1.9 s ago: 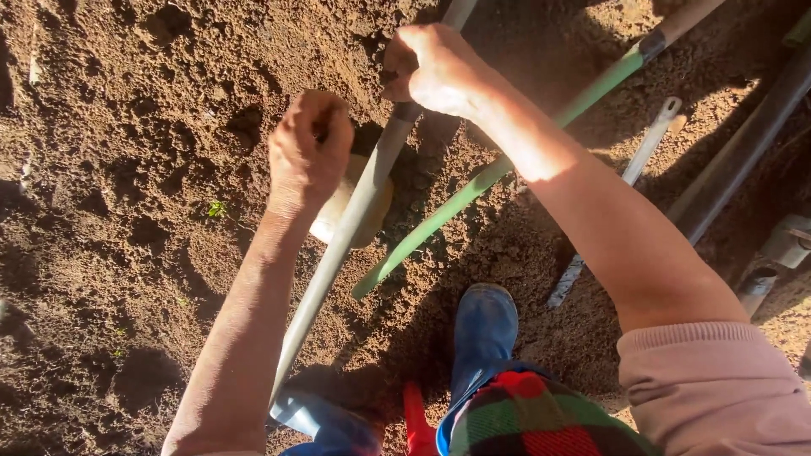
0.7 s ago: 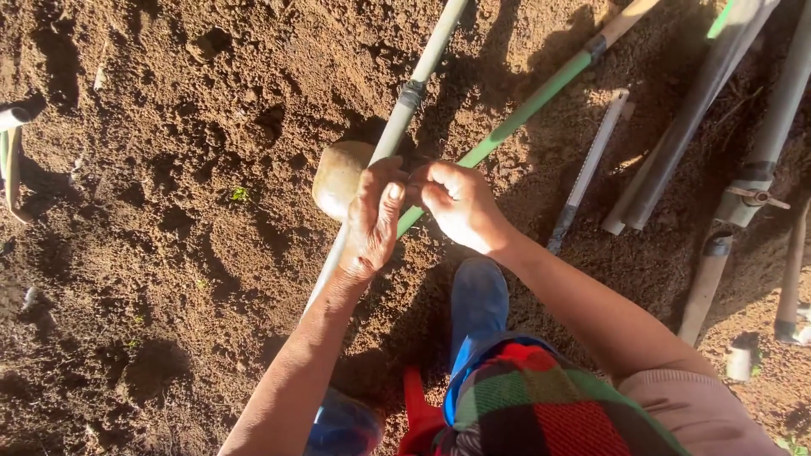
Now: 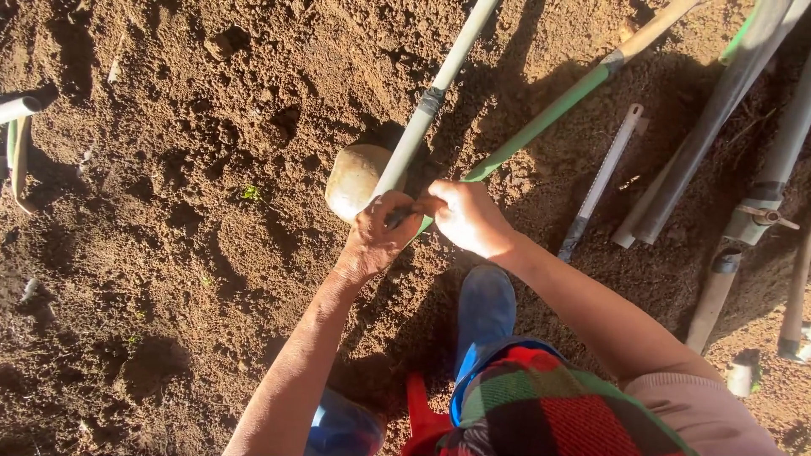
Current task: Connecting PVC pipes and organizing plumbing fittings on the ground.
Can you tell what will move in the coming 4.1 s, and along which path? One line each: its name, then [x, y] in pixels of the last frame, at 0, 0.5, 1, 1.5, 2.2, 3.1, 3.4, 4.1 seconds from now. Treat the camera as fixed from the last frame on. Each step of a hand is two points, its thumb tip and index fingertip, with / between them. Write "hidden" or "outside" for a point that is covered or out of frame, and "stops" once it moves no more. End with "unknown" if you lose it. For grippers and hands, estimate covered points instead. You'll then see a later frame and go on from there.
long gray PVC pipe joined to a pinkish flat hose: [407, 144] [407, 144] [407, 144] [405, 199] [374, 197] [375, 166] [386, 40] [369, 138]
black rubber strip: [399, 217] [419, 234] [414, 255] hidden hidden hidden hidden hidden
left hand: [368, 192]/[367, 186] [444, 234]/[442, 232] [445, 254]/[411, 218] [383, 317]/[333, 280] [327, 314]/[316, 318] [318, 291]/[301, 280] [346, 192]/[314, 172] [184, 400]/[174, 350]
right hand: [437, 194]/[426, 180] [482, 78]/[459, 71] [438, 256]/[443, 212] [585, 280]/[593, 262] [788, 214]/[757, 158] [455, 312]/[443, 251] [495, 299]/[472, 238] [512, 315]/[501, 239]

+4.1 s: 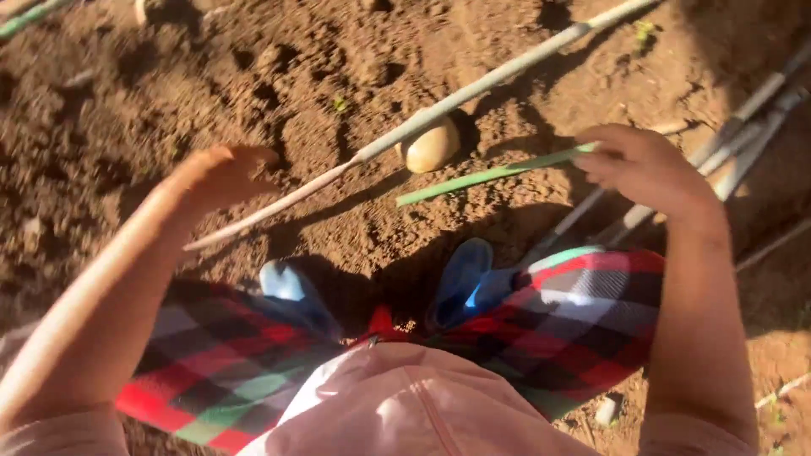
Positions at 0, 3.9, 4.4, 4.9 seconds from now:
right hand: [578, 160]/[574, 141] [465, 114]/[488, 112] [407, 223]/[398, 187] [643, 283]/[642, 295]

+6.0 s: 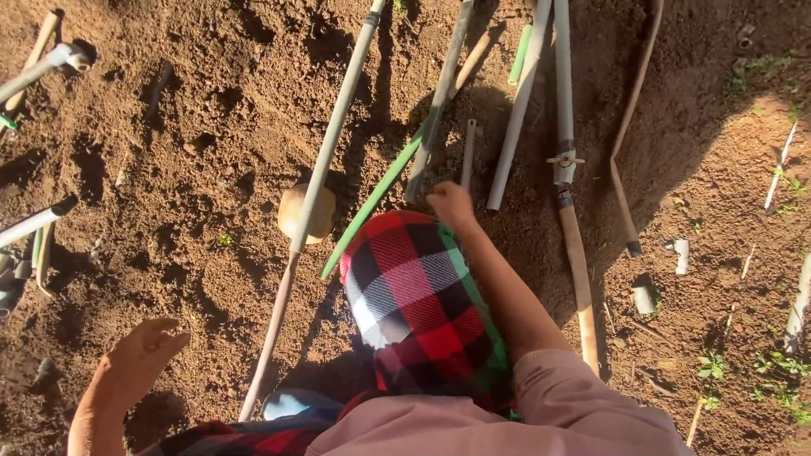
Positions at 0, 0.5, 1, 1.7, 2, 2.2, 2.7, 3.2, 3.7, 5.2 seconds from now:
long gray PVC pipe joined to a pinkish flat hose: [332, 133] [332, 133] [288, 139] [269, 127] stops
dark gray PVC pipe: [446, 79] [446, 79] [446, 79] [446, 79] [449, 84] [451, 89] [552, 128] [485, 108] [510, 38] [510, 38]
hacksaw blade with black wrapped handle: [468, 165] [468, 165] [468, 165] [468, 165] [468, 165] [468, 165] [468, 165] [468, 165] [452, 195] [625, 147]
long flat brown hose with black taped end: [637, 82] [637, 82] [637, 82] [637, 82] [637, 82] [637, 82] [637, 82] [637, 82] [637, 82] [629, 111]
left hand: [188, 336]/[179, 325] [214, 314]/[203, 309] [240, 271]/[234, 266] [231, 282]/[218, 272] [233, 288]/[221, 269] [252, 285]/[239, 259] [271, 244]/[260, 204] [351, 247]/[363, 207] [315, 227]/[316, 189] [295, 248]/[300, 210]
right hand: [429, 198]/[433, 190] [470, 230]/[476, 236] [464, 221]/[468, 219] [450, 257]/[456, 252] [410, 187]/[425, 186] [404, 196]/[410, 196] [540, 218]/[554, 216] [441, 224]/[456, 223] [471, 233]/[479, 224] [612, 222]/[615, 212]

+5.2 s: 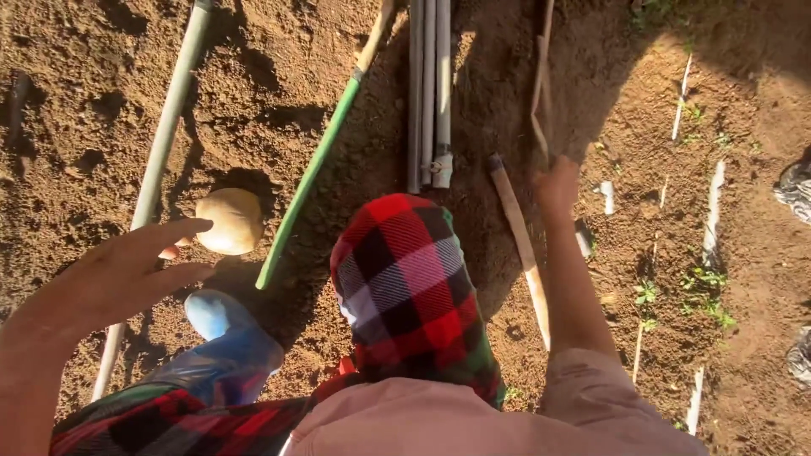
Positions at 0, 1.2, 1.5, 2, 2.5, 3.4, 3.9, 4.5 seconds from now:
hacksaw blade with black wrapped handle: [545, 101] [323, 30] [294, 82] [363, 129] [344, 98] [306, 107] [324, 124] [324, 117]
long flat brown hose with black taped end: [542, 63] [363, 74] [320, 118] [207, 201] [169, 263] [239, 180] [182, 186] [218, 207]
left hand: [204, 271]/[205, 226] [227, 152]/[294, 161] [254, 196]/[264, 191] [101, 240]/[114, 228] [99, 326]/[103, 291] [215, 238]/[220, 209] [207, 231]/[203, 207] [221, 240]/[208, 213]
right hand: [544, 178]/[545, 168] [317, 169]/[306, 133] [281, 193]/[287, 182] [356, 166]/[345, 199] [350, 142]/[342, 140] [275, 162]/[280, 174] [298, 133]/[292, 145] [301, 158]/[292, 159]

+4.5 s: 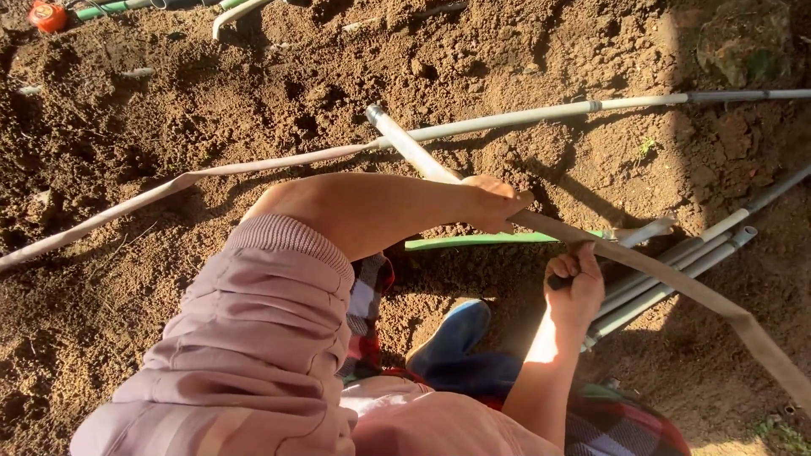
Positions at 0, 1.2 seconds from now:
hacksaw blade with black wrapped handle: [615, 247] [740, 320]
long flat brown hose with black taped end: [596, 244] [532, 271]
left hand: [513, 231]/[521, 208] [421, 205]/[418, 189]
right hand: [588, 251]/[584, 245] [717, 337]/[701, 321]

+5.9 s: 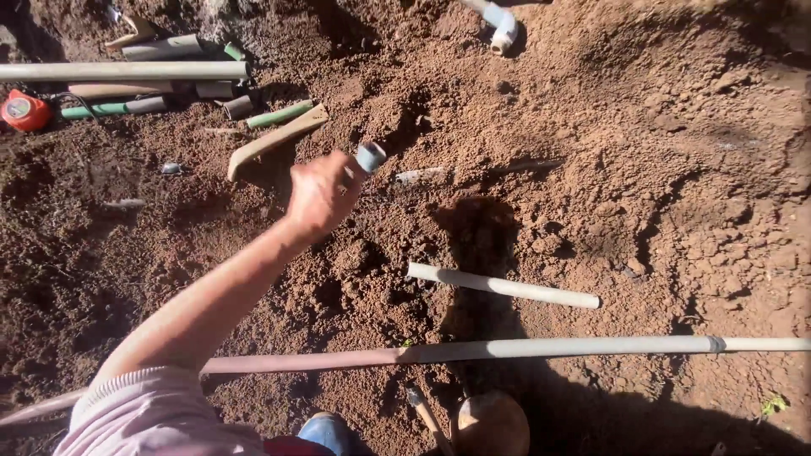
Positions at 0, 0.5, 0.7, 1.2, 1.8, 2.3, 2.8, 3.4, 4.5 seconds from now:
orange tape measure: [23, 110] [23, 110] [23, 110] [23, 110] [23, 110] [23, 110] [23, 110] [23, 110] [90, 137]
left hand: [351, 183]/[347, 173] outside outside outside outside unknown

